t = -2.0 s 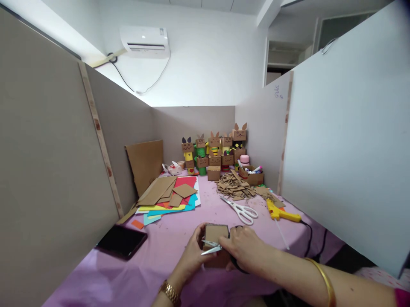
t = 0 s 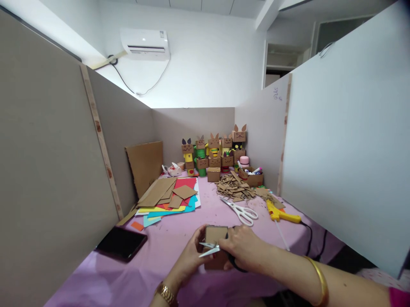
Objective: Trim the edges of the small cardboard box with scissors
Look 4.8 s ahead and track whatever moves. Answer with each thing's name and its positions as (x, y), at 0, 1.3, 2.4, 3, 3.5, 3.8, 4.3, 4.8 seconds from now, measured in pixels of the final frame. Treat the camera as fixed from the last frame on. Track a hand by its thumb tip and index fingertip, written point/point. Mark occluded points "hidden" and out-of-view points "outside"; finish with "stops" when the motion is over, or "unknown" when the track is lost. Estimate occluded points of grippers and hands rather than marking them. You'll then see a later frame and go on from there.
small cardboard box: (216, 246) (216, 247) (216, 248) (216, 248) (216, 247) (217, 248) (210, 230) (210, 230)
black-handled scissors: (220, 249) (218, 249) (216, 249) (215, 249) (215, 249) (222, 239) (235, 226) (232, 224)
left hand: (217, 256)/(210, 225) (215, 255)/(210, 226) (214, 258)/(210, 226) (214, 256)/(210, 226) (214, 258)/(210, 226) (216, 256)/(211, 228) (212, 244)/(199, 222) (207, 246)/(201, 230)
right hand: (224, 271)/(225, 249) (223, 266)/(224, 250) (220, 262)/(222, 253) (219, 261)/(221, 252) (220, 262)/(222, 253) (217, 255)/(220, 241) (234, 237)/(234, 222) (227, 228)/(228, 219)

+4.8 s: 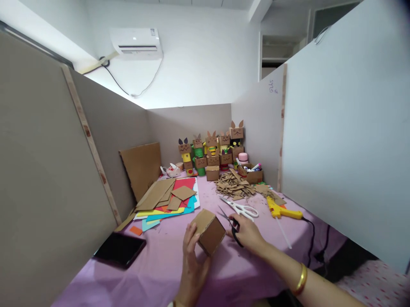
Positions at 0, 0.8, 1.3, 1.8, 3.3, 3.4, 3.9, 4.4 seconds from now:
small cardboard box: (208, 232) (233, 207) (228, 213) (221, 226) (214, 219) (211, 222) (213, 228) (215, 224)
black-handled scissors: (232, 224) (250, 213) (246, 217) (236, 220) (229, 225) (228, 227) (234, 221) (233, 220)
left hand: (206, 249)/(199, 233) (221, 222)/(209, 211) (223, 226)/(219, 215) (215, 225)/(207, 211) (222, 234)/(198, 214) (217, 231)/(195, 215) (215, 243)/(200, 218) (208, 239)/(203, 216)
right hand: (227, 228)/(227, 219) (238, 210)/(244, 201) (234, 217)/(239, 203) (228, 225)/(226, 213) (218, 238)/(222, 211) (218, 243)/(220, 215) (230, 220)/(222, 216) (226, 227)/(224, 209)

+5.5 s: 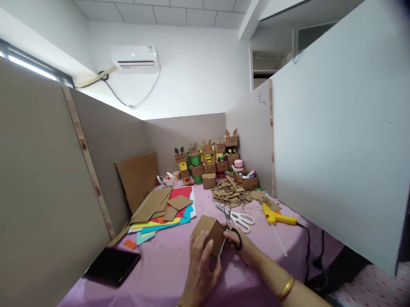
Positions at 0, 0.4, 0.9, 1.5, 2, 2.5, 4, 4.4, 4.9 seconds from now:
small cardboard box: (209, 236) (202, 239) (193, 238) (199, 240) (208, 245) (208, 242) (204, 253) (204, 252) (204, 249)
black-handled scissors: (230, 229) (231, 228) (228, 237) (229, 238) (230, 235) (230, 236) (230, 253) (232, 253) (236, 256)
left hand: (213, 257)/(214, 242) (198, 242)/(180, 227) (183, 238)/(194, 234) (186, 239)/(193, 231) (208, 262)/(194, 223) (205, 263)/(205, 242) (206, 266)/(199, 235) (207, 266)/(201, 234) (209, 262)/(191, 235)
right hand: (223, 232)/(217, 229) (226, 225)/(219, 228) (217, 239)/(222, 221) (218, 238)/(222, 225) (220, 233)/(223, 223) (221, 233)/(223, 223) (245, 264)/(225, 251) (245, 264)/(227, 252) (249, 272)/(232, 254)

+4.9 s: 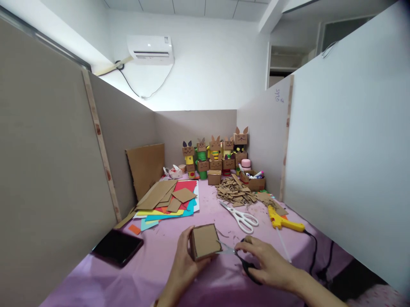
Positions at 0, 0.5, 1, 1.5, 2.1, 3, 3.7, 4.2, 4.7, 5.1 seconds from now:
small cardboard box: (206, 242) (206, 243) (205, 238) (211, 245) (212, 244) (213, 247) stops
black-handled scissors: (238, 253) (242, 257) (244, 247) (240, 241) (233, 247) stops
left hand: (209, 255)/(193, 227) (206, 252)/(194, 231) (207, 252)/(195, 221) (201, 253)/(187, 225) (212, 258)/(204, 224) (212, 262)/(207, 225) (212, 262)/(207, 225) (212, 265)/(208, 225) stops
right hand: (250, 271)/(234, 251) (253, 275)/(238, 257) (253, 265)/(241, 248) (242, 256)/(232, 241) (245, 261)/(227, 246) (242, 254)/(228, 249) (244, 256)/(229, 250) (239, 255)/(226, 249) (235, 266)/(228, 255) (237, 264)/(227, 248)

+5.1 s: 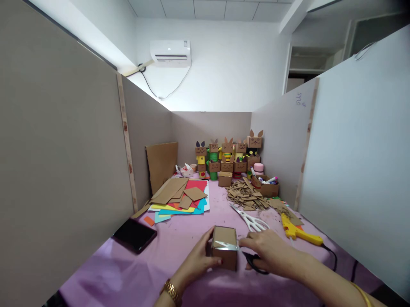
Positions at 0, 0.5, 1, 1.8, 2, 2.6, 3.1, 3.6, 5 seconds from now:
small cardboard box: (224, 247) (223, 247) (224, 247) (224, 245) (224, 241) (220, 237) stops
black-handled scissors: (242, 250) (231, 248) (232, 248) (237, 249) (242, 250) (240, 252) stops
left hand: (224, 263)/(220, 225) (222, 264)/(216, 226) (222, 265)/(219, 228) (222, 262)/(216, 227) (229, 258)/(213, 230) (227, 251)/(207, 234) stops
right hand: (248, 265)/(238, 248) (236, 271)/(231, 249) (238, 263)/(232, 248) (243, 264)/(237, 248) (246, 272)/(240, 249) (248, 267)/(240, 254) (245, 273)/(240, 255) (247, 267)/(241, 257) (240, 266)/(243, 256)

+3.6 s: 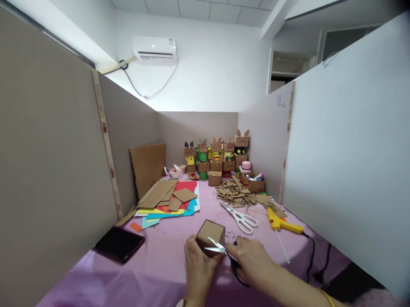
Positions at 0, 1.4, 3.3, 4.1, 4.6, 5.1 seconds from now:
black-handled scissors: (228, 252) (227, 250) (220, 245) stops
right hand: (236, 264)/(231, 255) (230, 264)/(233, 254) (220, 261)/(224, 250) (218, 264)/(224, 250) (220, 262)/(227, 251) unknown

